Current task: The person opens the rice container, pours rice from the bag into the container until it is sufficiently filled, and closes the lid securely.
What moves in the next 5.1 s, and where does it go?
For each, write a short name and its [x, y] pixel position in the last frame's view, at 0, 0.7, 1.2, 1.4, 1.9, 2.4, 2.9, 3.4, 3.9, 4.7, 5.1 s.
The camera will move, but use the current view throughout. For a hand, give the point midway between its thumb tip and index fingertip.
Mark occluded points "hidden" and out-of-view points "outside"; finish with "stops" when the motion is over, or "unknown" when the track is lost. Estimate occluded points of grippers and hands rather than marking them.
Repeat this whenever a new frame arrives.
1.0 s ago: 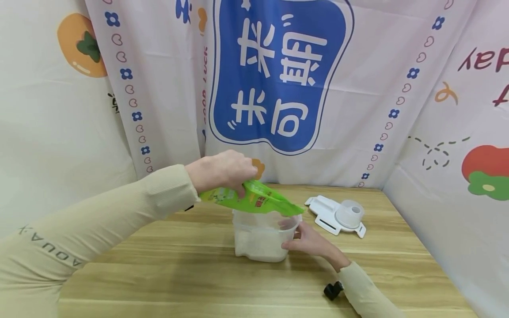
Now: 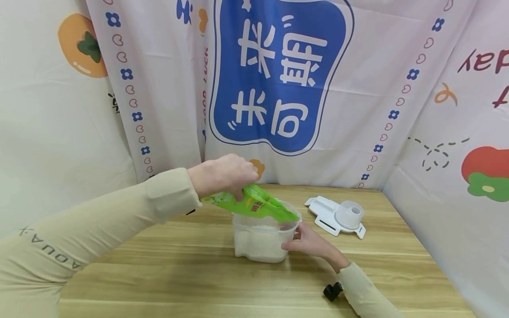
green rice bag: [248, 201] [251, 198] [253, 196] [253, 196] [253, 203] [248, 200] [242, 196] [230, 197] [219, 204] [197, 215] [189, 225]
left hand: [236, 195] [237, 187] [242, 183] [241, 184] [242, 193] [238, 195] [230, 195] [219, 198] [208, 204] [184, 205] [173, 213]

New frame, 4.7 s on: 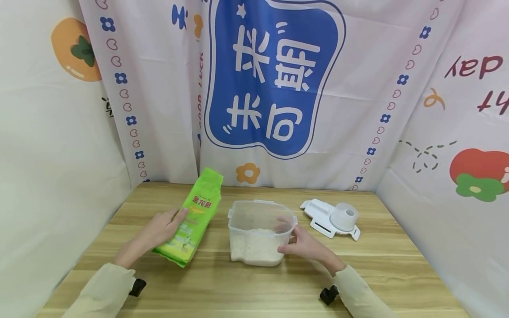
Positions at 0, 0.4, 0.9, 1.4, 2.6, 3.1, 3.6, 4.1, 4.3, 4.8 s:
green rice bag: [193, 219] [184, 229] [178, 236] [177, 244] [173, 241] stops
left hand: [179, 209] [168, 217] [163, 229] [161, 239] [212, 220] [223, 216] [227, 218] [234, 219] stops
right hand: [270, 233] [270, 233] [270, 233] [270, 233] [271, 233] [277, 233] [288, 219] [309, 206] [316, 203] [326, 202]

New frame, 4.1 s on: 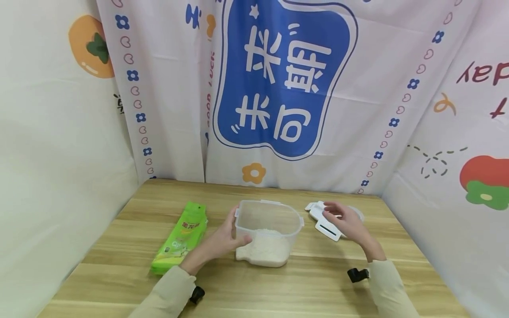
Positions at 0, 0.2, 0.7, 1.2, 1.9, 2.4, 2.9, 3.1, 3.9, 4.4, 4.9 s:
white container lid with clear cup: [331, 219] [331, 219] [331, 219] [334, 220] [335, 219] [336, 218] [335, 216] [335, 213] [334, 203] [318, 200] [297, 204]
right hand: [316, 208] [323, 205] [333, 204] [338, 208] [338, 212] [340, 207] [340, 202] [340, 200] [346, 189] [336, 186] [315, 189]

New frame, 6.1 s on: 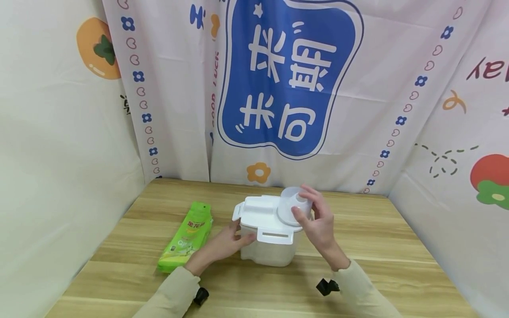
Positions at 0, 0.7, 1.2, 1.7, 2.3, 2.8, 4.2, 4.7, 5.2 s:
left hand: [247, 223] [247, 223] [232, 213] [234, 205] [247, 215] stops
right hand: [290, 202] [290, 204] [293, 207] [293, 217] [290, 223] [280, 226] [279, 229] [279, 227] [286, 224]

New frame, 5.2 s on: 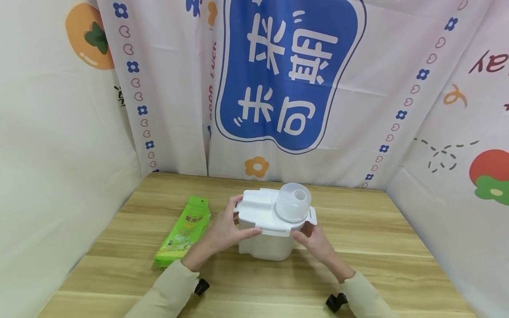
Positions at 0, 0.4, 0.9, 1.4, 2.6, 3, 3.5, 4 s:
left hand: [247, 212] [247, 212] [245, 211] [244, 211] [242, 200] [257, 216] [263, 215] [263, 213]
right hand: [285, 219] [298, 206] [295, 204] [296, 208] [283, 215] [283, 215] [280, 217] [280, 217]

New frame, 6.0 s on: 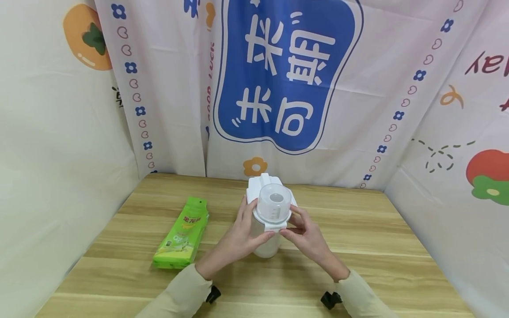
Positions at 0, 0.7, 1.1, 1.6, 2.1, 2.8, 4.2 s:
clear plastic rice container: [266, 242] [267, 243] [269, 244] [269, 243] [265, 238] [265, 234] [266, 230]
left hand: [260, 214] [260, 216] [261, 218] [259, 217] [245, 210] [236, 200] [246, 201]
right hand: [278, 218] [291, 204] [286, 191] [286, 187] [287, 194] [293, 207] [289, 202]

